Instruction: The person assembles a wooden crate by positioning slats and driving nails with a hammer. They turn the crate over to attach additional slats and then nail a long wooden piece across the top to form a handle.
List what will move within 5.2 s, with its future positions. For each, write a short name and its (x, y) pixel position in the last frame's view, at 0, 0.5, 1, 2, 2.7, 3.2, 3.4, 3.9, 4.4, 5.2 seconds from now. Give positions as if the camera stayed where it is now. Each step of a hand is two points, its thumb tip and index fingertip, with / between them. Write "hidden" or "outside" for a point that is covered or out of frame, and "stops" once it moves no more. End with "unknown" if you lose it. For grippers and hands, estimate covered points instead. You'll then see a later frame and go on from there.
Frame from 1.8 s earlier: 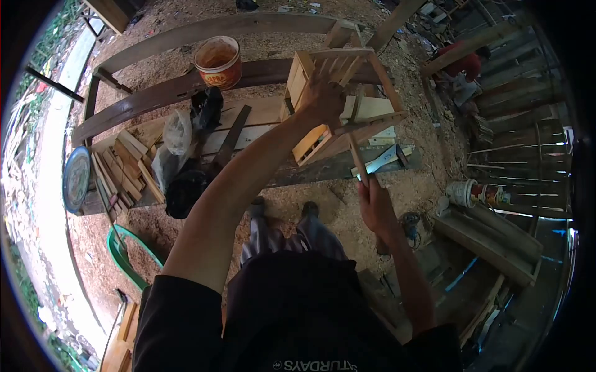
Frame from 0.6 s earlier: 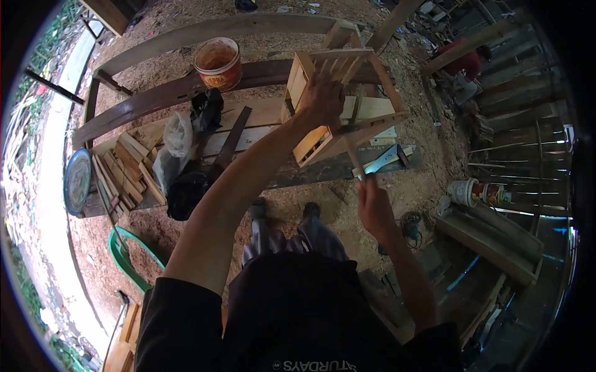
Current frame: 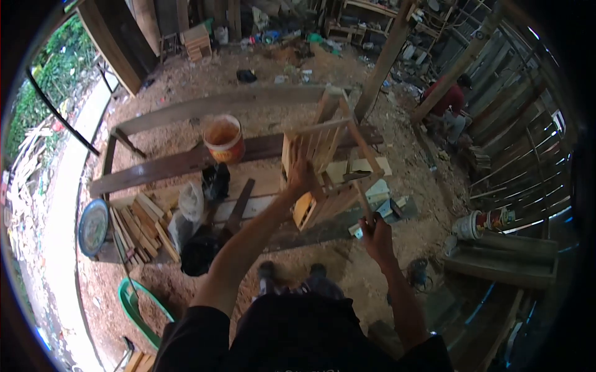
hammer with wooden handle: (364, 202) (391, 177) (386, 179) (380, 182) (407, 190) (405, 188) (407, 172) (405, 180) (408, 175) (334, 297)
slatted wooden crate: (328, 172) (327, 172) (324, 173) (330, 178) (349, 178) (348, 176) (346, 176) (348, 178) (347, 180) (336, 183)
left hand: (310, 159)/(305, 143) (294, 151)/(282, 145) (296, 155)/(281, 141) (302, 151)/(299, 151) (318, 172)/(313, 171) (323, 167)/(323, 165) (324, 170)/(322, 164) (336, 185)/(327, 171) (328, 183)/(316, 175) (215, 336)/(217, 337)
right hand: (362, 218)/(367, 222) (379, 178)/(387, 180) (374, 176)/(382, 178) (369, 181)/(381, 180) (394, 185)/(398, 190) (395, 182)/(400, 185) (396, 170)/(401, 174) (394, 178)/(399, 180) (397, 176)/(400, 179) (329, 293)/(328, 298)

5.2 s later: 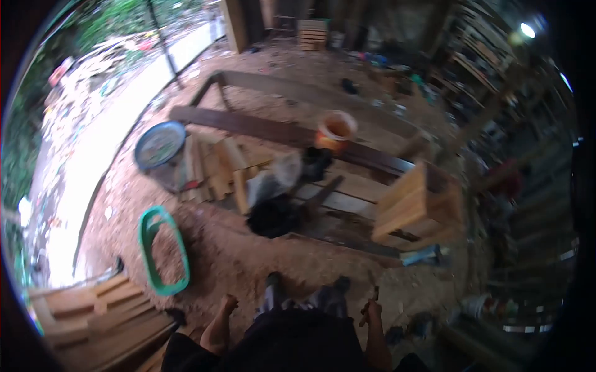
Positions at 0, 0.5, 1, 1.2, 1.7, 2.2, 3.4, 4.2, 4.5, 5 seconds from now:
hammer with wooden handle: (371, 303) (296, 222) (254, 165) (253, 160) (245, 163) (253, 166) (292, 205) (273, 207) (271, 207) (277, 202)
brown wooden slat: hidden hidden (232, 155) (232, 155) (232, 155) (232, 161) (257, 200) (261, 227) stops
left hand: (236, 298)/(237, 300) (232, 263)/(234, 263) (229, 190)/(229, 192) (234, 169)/(233, 169) (237, 168)/(232, 166) (237, 163)/(233, 166) (232, 182)/(228, 178) (252, 215)/(250, 206) (251, 214)/(250, 206) (245, 210)/(244, 202)
right hand: (369, 298)/(365, 302) (291, 229)/(299, 225) (248, 172)/(254, 171) (248, 165)/(254, 162) (240, 169)/(248, 165) (242, 170)/(248, 171) (280, 208)/(288, 207) (275, 215)/(278, 211) (275, 215)/(277, 210) (274, 209)/(278, 208)

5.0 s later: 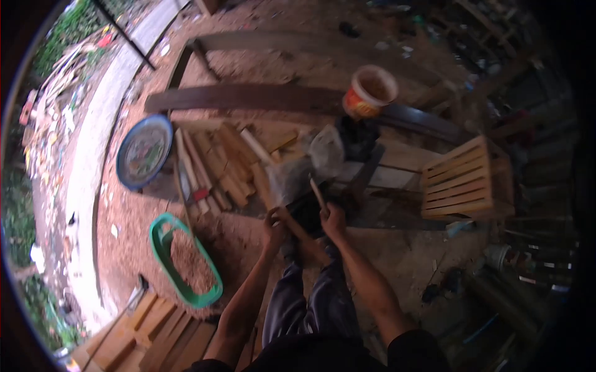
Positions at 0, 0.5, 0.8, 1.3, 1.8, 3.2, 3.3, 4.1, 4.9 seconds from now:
hammer with wooden handle: (321, 200) (426, 260) (473, 263) (518, 232) (524, 206) (516, 204) (516, 205) (505, 162) (508, 173)
slatted wooden crate: (466, 179) (466, 179) (466, 179) (466, 179) (466, 179) (463, 178) (463, 178) (458, 172) (454, 174)
brown wooden slat: (302, 236) (389, 232) (453, 223) (498, 198) (499, 185) (487, 204) (487, 204) (485, 200) (468, 198)
left hand: (284, 220)/(278, 208) (392, 207)/(387, 196) (456, 203)/(452, 191) (489, 186)/(486, 186) (492, 174)/(486, 176) (486, 193)/(481, 188) (488, 192)/(483, 189) (499, 206)/(483, 207) (490, 197)/(470, 195)
right hand: (321, 210)/(325, 208) (422, 253)/(417, 252) (472, 258)/(469, 255) (519, 227)/(517, 226) (525, 200)/(522, 198) (515, 203)/(511, 202) (515, 202)/(511, 202) (505, 155)/(502, 154) (507, 168)/(505, 166)

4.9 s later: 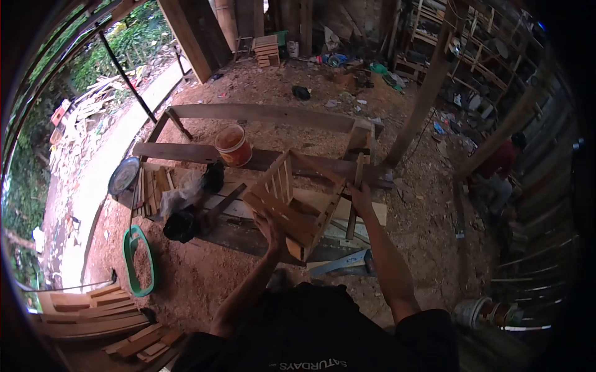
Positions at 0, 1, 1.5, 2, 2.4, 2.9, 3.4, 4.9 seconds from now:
hammer with wooden handle: (356, 191) (342, 231) (345, 227) (347, 211) (341, 217) (342, 226) stops
brown wooden slat: (277, 219) (253, 194) (251, 193) (252, 194) stops
left hand: (263, 209)/(255, 211) (246, 175)/(261, 177) (250, 197)/(249, 186) (243, 194)/(246, 194) (249, 179)/(251, 190) (250, 160)/(255, 161) (254, 160)/(260, 161) (252, 200)/(252, 193)
right hand: (348, 184)/(349, 183) (334, 223)/(333, 221) (336, 220)/(336, 219) (339, 203)/(337, 201) (332, 207)/(331, 207) (334, 214)/(335, 213) (335, 220)/(337, 219) (335, 217)/(337, 219)

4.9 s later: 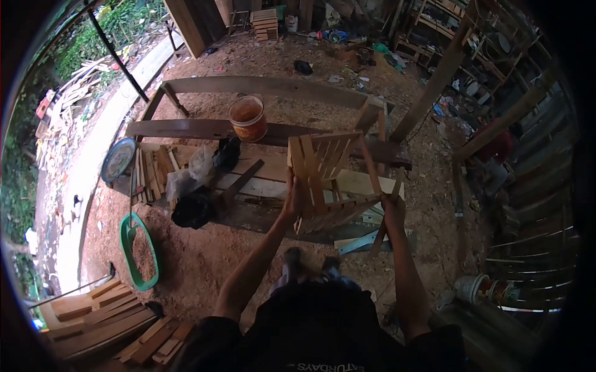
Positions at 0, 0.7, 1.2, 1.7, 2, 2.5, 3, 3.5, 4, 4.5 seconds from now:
hammer with wooden handle: (390, 206) (395, 207) (345, 196) (341, 199) (343, 199) (345, 195) (341, 183) (339, 192) stops
left hand: (296, 178)/(290, 170) (319, 211)/(320, 206) (318, 213)/(321, 202) (318, 212)/(317, 202) (318, 212)/(318, 205) (314, 209)/(316, 199) (321, 189)/(321, 188) (310, 201)/(311, 193) (311, 206)/(314, 199) (314, 208)/(318, 203)
right hand: (384, 195)/(383, 196) (387, 204)/(388, 202) (339, 201)/(340, 197) (334, 204)/(335, 203) (335, 204)/(335, 203) (337, 202)/(338, 199) (325, 191)/(329, 185) (331, 203)/(336, 191) stops

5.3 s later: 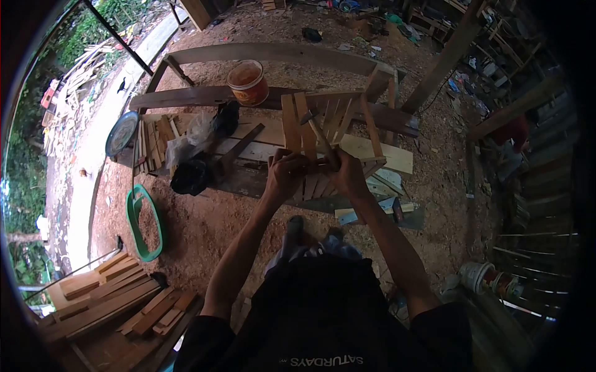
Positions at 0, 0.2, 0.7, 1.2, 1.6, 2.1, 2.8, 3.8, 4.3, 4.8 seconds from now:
hammer with wooden handle: (330, 154) (331, 154) (344, 180) (343, 183) (341, 180) (339, 185) (345, 180) (344, 178) (335, 184) (347, 167)
left hand: (306, 168)/(310, 163) (307, 170)/(312, 165) (308, 174)/(311, 169) (309, 172)/(310, 168) (309, 172)/(309, 168) (311, 173)/(311, 168) (301, 161)/(304, 152) (310, 145)/(289, 129) stops
right hand: (319, 168)/(327, 158) (321, 165)/(327, 157) (349, 192)/(351, 189) (349, 199)/(354, 191) (348, 196)/(353, 190) (349, 201)/(354, 196) (350, 194)/(354, 191) (349, 198)/(356, 195) (345, 203)/(352, 200) (354, 175)/(352, 174)

